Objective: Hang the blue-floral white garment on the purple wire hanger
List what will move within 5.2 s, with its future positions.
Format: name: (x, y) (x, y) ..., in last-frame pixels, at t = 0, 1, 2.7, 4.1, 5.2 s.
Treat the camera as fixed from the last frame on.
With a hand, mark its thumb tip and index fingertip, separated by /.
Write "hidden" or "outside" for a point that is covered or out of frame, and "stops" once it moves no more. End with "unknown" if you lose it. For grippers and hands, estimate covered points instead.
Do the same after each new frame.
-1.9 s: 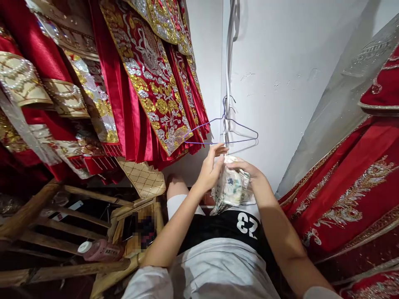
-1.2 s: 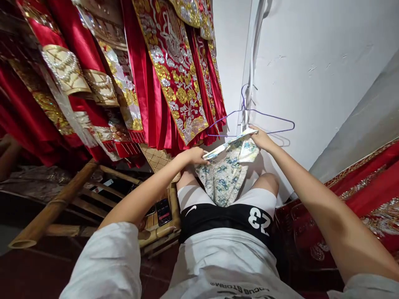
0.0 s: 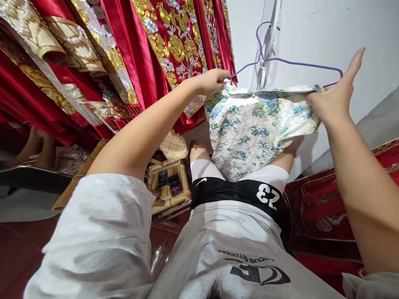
white garment with blue floral print: (252, 131) (251, 133) (244, 122) (246, 129) (250, 127)
purple wire hanger: (271, 72) (271, 63) (289, 37) (298, 56) (298, 56)
left hand: (226, 92)/(226, 89) (227, 81)/(220, 86) (220, 136)/(222, 135) (247, 163)/(243, 155) (253, 157)/(254, 150)
right hand: (300, 95)/(345, 57) (329, 76)/(304, 86) (282, 94)/(303, 62) (254, 152)/(252, 151) (258, 149)/(255, 150)

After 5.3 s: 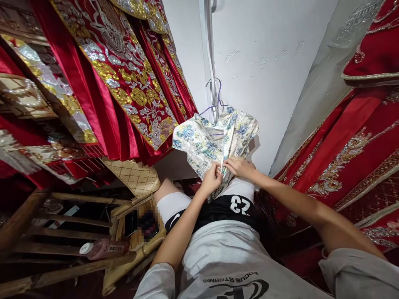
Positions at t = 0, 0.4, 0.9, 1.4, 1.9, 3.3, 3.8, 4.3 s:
white garment with blue floral print: (215, 148) (216, 150) (215, 158) (214, 156) (208, 155) (229, 177) (211, 166) (219, 161)
left hand: (221, 175)/(221, 169) (217, 181)/(220, 177) (219, 114)/(219, 115) (215, 105)/(214, 112) (163, 127)/(165, 131) unknown
right hand: (225, 163)/(224, 165) (217, 112)/(218, 111) (224, 111)/(225, 111) (221, 126)/(222, 125) (218, 157)/(220, 156) (232, 170)/(224, 162) (227, 132)/(224, 128) (234, 138)/(232, 137)

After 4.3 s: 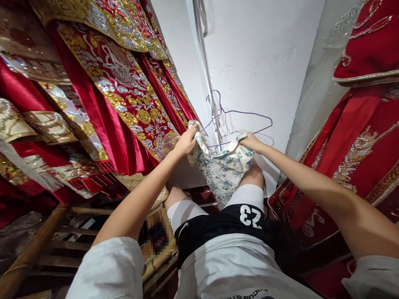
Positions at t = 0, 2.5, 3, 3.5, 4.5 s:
white garment with blue floral print: (223, 169) hidden (211, 161) (210, 159) (216, 158)
purple wire hanger: (228, 124) hidden (207, 128) stops
right hand: (236, 144)/(234, 144) (233, 163)/(226, 165) (216, 172)/(221, 180) (219, 172)/(220, 179) (214, 137)/(212, 139)

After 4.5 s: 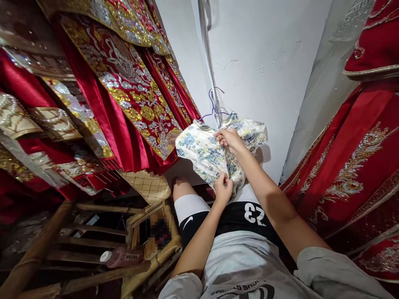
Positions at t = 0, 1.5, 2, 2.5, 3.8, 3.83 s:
white garment with blue floral print: (218, 154) (226, 153) (229, 166) (229, 175) (218, 172) (220, 171)
left hand: (227, 180)/(225, 181) (188, 161)/(188, 162) (214, 152)/(215, 154) (220, 154)/(214, 146) (186, 156)/(186, 160) (185, 153)/(186, 157)
right hand: (216, 133)/(215, 136) (226, 161)/(226, 167) (223, 156)/(221, 162) (230, 151)/(225, 155) (239, 136)/(230, 136) (240, 136)/(231, 135)

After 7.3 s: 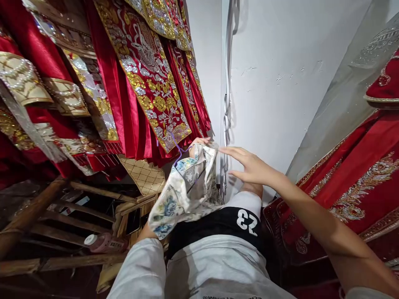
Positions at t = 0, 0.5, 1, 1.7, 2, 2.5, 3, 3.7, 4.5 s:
white garment with blue floral print: (189, 189) (193, 192) (223, 158) (221, 159) (221, 158) stops
purple wire hanger: (188, 169) (200, 166) (238, 120) (228, 128) stops
left hand: (202, 137)/(205, 142) (227, 152)/(224, 154) unknown
right hand: (228, 174)/(218, 153) (226, 164)/(225, 143) (257, 136)/(262, 126) (231, 169)/(230, 162) (224, 179)/(226, 177) (228, 182)/(227, 183) (229, 183)/(227, 185) (229, 186)/(226, 188) (235, 152)/(235, 155)

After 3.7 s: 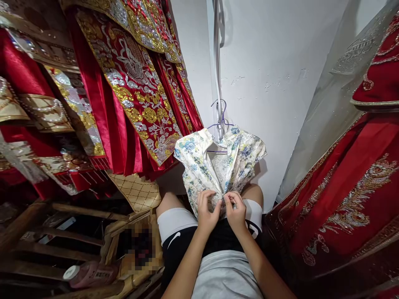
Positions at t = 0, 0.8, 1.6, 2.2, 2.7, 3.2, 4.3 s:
white garment with blue floral print: (219, 168) (220, 166) (221, 174) (222, 173) (220, 172) (216, 170) (227, 177)
left hand: (216, 199)/(213, 194) (223, 202)/(224, 205) (224, 142)/(226, 138) (223, 142)/(223, 143) (221, 135)/(223, 137) (189, 136)/(190, 137) (185, 186)/(188, 187)
right hand: (227, 196)/(224, 199) (231, 160)/(231, 163) (229, 135)/(230, 139) (230, 141)/(230, 145) (230, 145)/(227, 147) (227, 159)/(227, 161) (228, 184)/(229, 186)

